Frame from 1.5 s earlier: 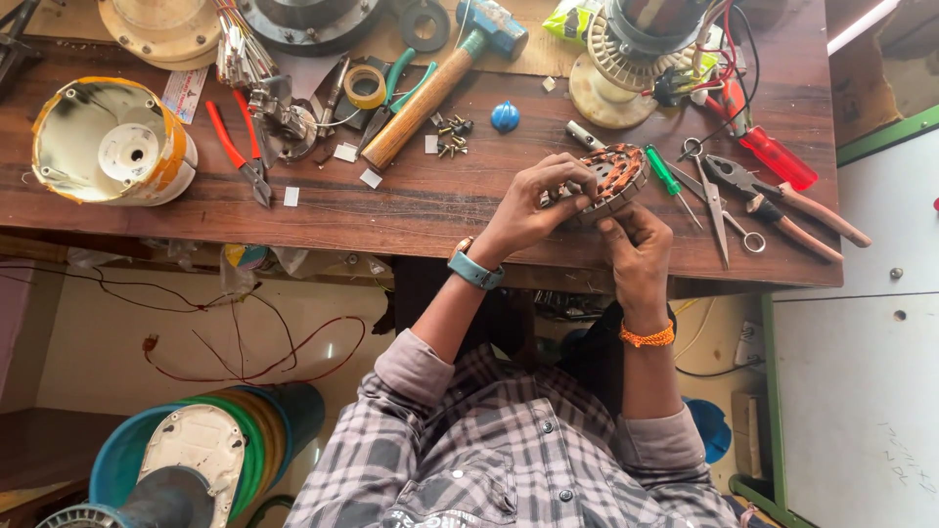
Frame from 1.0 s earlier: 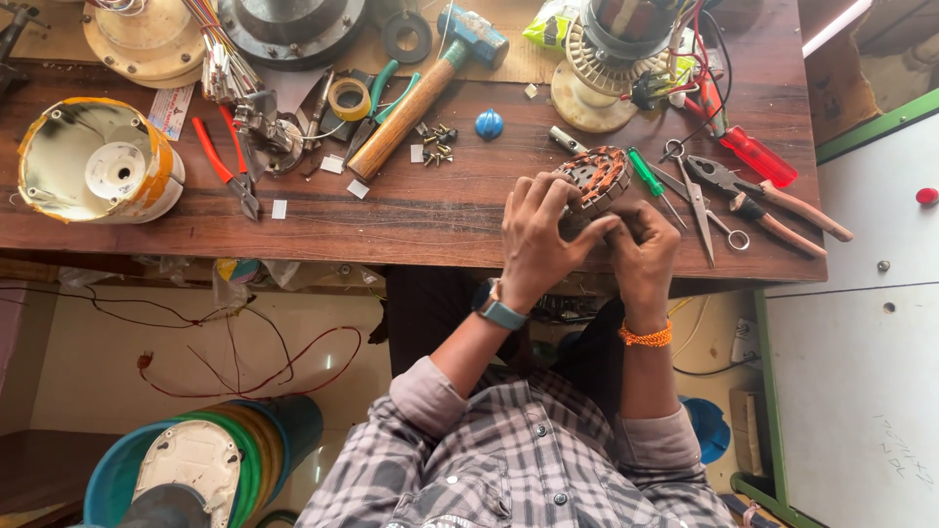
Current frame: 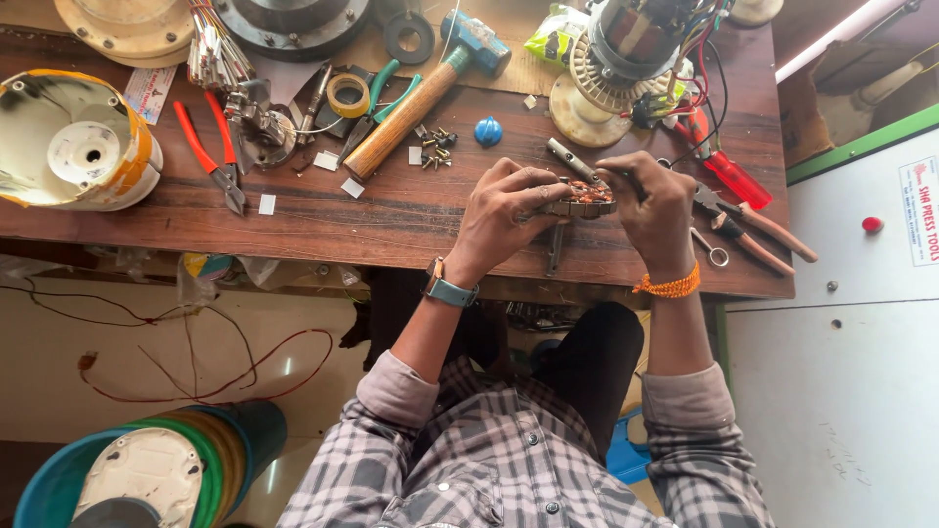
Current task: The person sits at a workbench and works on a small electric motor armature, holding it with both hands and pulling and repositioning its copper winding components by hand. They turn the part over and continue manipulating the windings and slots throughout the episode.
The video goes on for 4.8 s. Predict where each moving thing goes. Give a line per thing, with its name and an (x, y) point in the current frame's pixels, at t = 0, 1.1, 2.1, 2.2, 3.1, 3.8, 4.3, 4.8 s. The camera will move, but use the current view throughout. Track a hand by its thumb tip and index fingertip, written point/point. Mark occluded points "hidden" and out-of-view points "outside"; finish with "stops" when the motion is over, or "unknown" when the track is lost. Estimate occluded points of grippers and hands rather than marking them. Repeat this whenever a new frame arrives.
motor armature with copper windings: (578, 198) (593, 189) (596, 189) (596, 193) (564, 198) (581, 189) (578, 196) (587, 202)
left hand: (561, 223)/(573, 186) (590, 228)/(594, 139) (589, 213)/(603, 177) (584, 217)/(597, 181) (580, 217)/(556, 123) (582, 216)/(560, 119) (585, 234)/(588, 172) (581, 227)/(588, 189)
right hand: (600, 170)/(603, 162) (609, 211)/(618, 211) (635, 207)/(638, 204) (637, 200)/(642, 195) (575, 183)/(595, 176) (595, 214)/(601, 217) (585, 235)/(585, 238) (612, 212)/(616, 207)

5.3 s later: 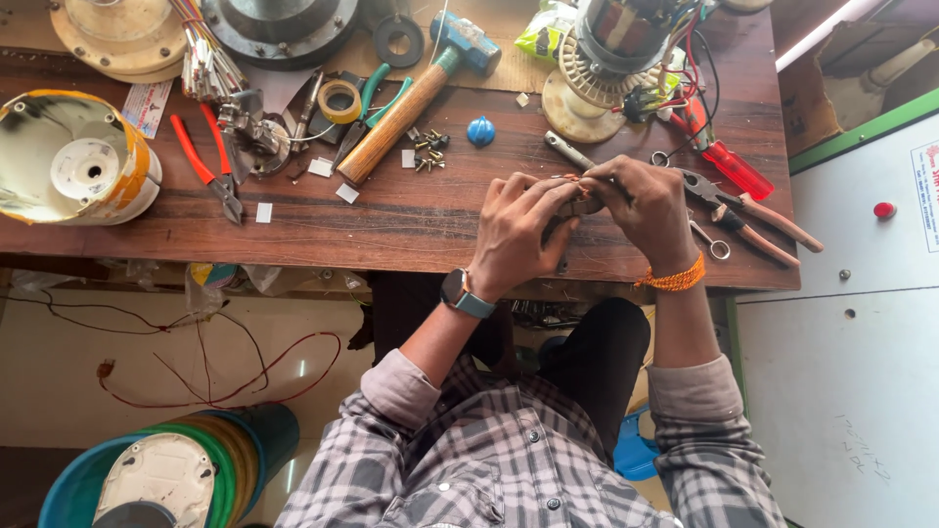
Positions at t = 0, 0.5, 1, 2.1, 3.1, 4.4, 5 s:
motor armature with copper windings: (572, 199) (566, 196) (559, 188) (578, 186) (574, 200) (587, 190) (597, 194)
left hand: (575, 224)/(573, 186) (567, 227)/(574, 160) (577, 220)/(591, 170) (582, 225)/(578, 191) (566, 223)/(578, 187) (592, 218)/(571, 112) (613, 227)/(618, 180)
right hand: (585, 178)/(592, 174) (576, 175)/(591, 166) (565, 188)/(580, 178) (598, 238)/(596, 242) (607, 185)/(610, 179) (609, 214)/(623, 215) (606, 225)/(612, 230)

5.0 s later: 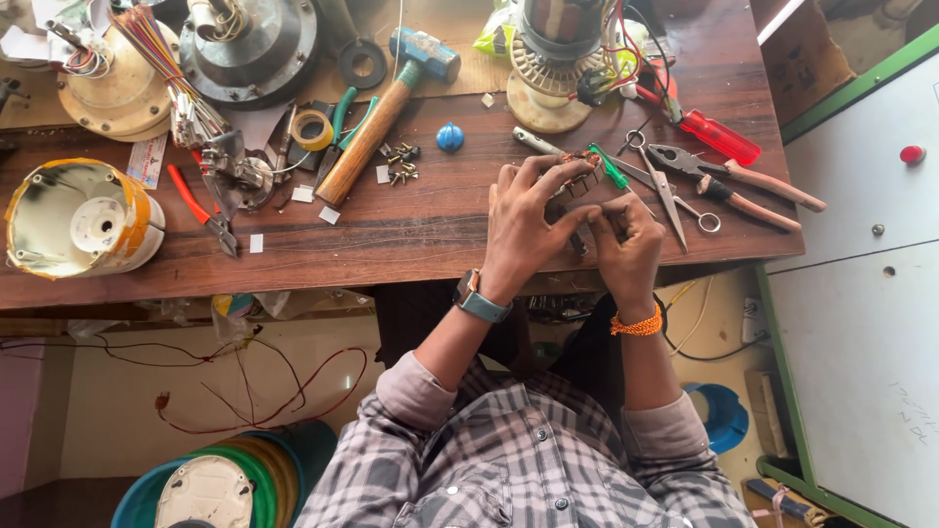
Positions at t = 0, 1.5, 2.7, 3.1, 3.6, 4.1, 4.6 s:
motor armature with copper windings: (569, 180) (561, 200) (556, 212) (562, 185) stops
left hand: (592, 212)/(588, 163) (555, 229)/(562, 188) (573, 239)/(531, 124) (565, 207)/(518, 125) (560, 209)/(518, 134) (559, 210)/(528, 135) (562, 220)/(557, 155)
right hand: (591, 210)/(598, 214) (595, 203)/(607, 202) (576, 196)/(593, 184) (590, 228)/(603, 220) (577, 207)/(580, 201) (583, 213)/(585, 216) (565, 234)/(570, 239)

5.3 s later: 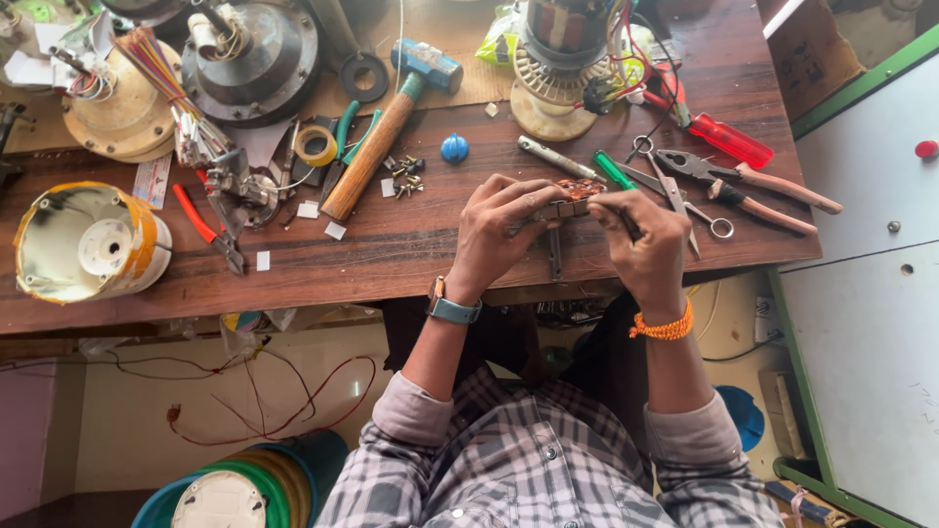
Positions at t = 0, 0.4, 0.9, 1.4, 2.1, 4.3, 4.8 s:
left hand: (551, 225)/(561, 187) (558, 229)/(560, 186) (571, 239)/(540, 159) (580, 230)/(551, 152) (581, 229)/(558, 163) unknown
right hand: (593, 205)/(596, 196) (580, 187)/(582, 176) (557, 187)/(573, 178) (587, 218)/(594, 219) (594, 215)/(595, 224) unknown

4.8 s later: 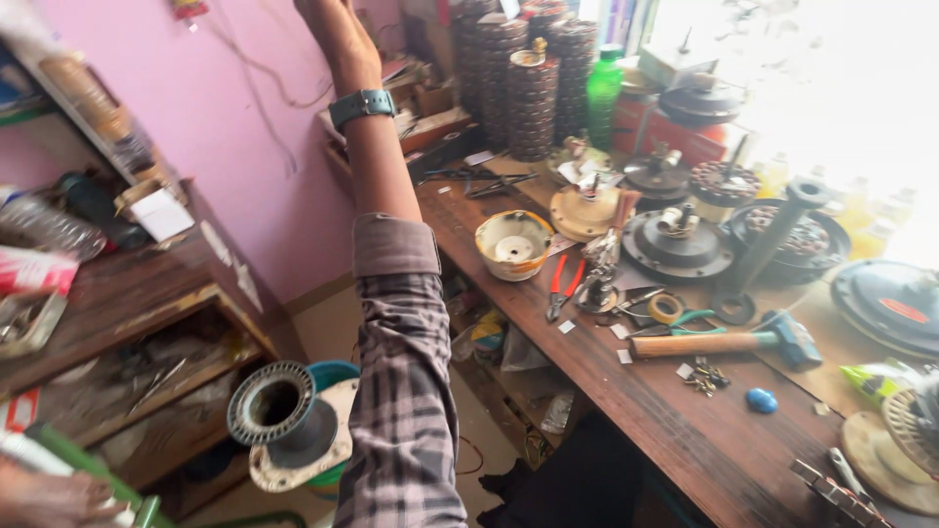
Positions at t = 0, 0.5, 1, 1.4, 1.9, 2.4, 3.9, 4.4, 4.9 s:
motor armature with copper windings: hidden (859, 521) outside outside outside (835, 514) (843, 510) (845, 511) (849, 517)

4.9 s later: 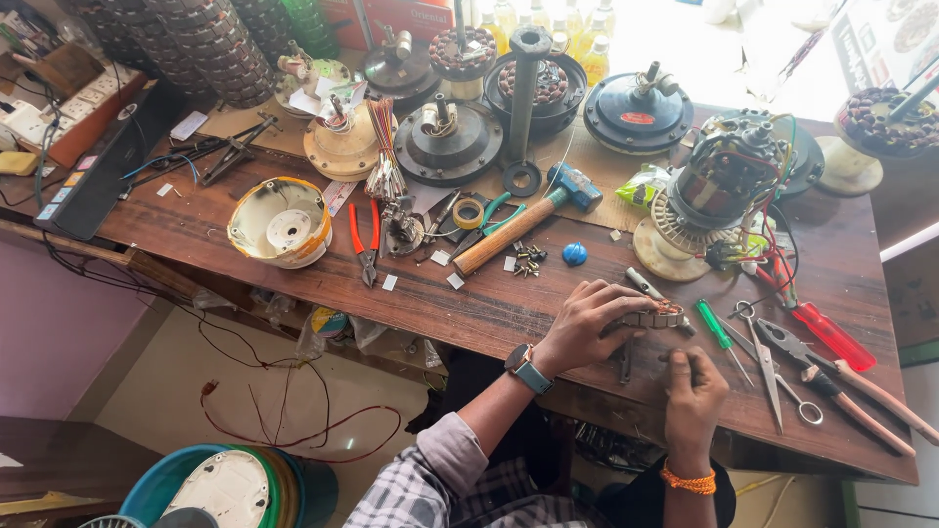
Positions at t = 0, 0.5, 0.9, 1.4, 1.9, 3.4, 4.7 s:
motor armature with copper windings: (647, 315) (652, 319) (648, 316) (653, 321) (657, 324) (649, 324) (678, 317)
left hand: (641, 336)/(655, 303) (645, 340)/(657, 306) (642, 339)/(655, 304) (633, 340)/(651, 310) (640, 346)/(651, 311) (648, 349)/(651, 250) (679, 353)/(682, 309)
right hand: (675, 351)/(664, 357) (669, 359)/(659, 363) (667, 362)/(659, 367) (669, 373)/(667, 369) (692, 369)/(694, 367) (668, 297)/(679, 292) (690, 357)/(692, 355)

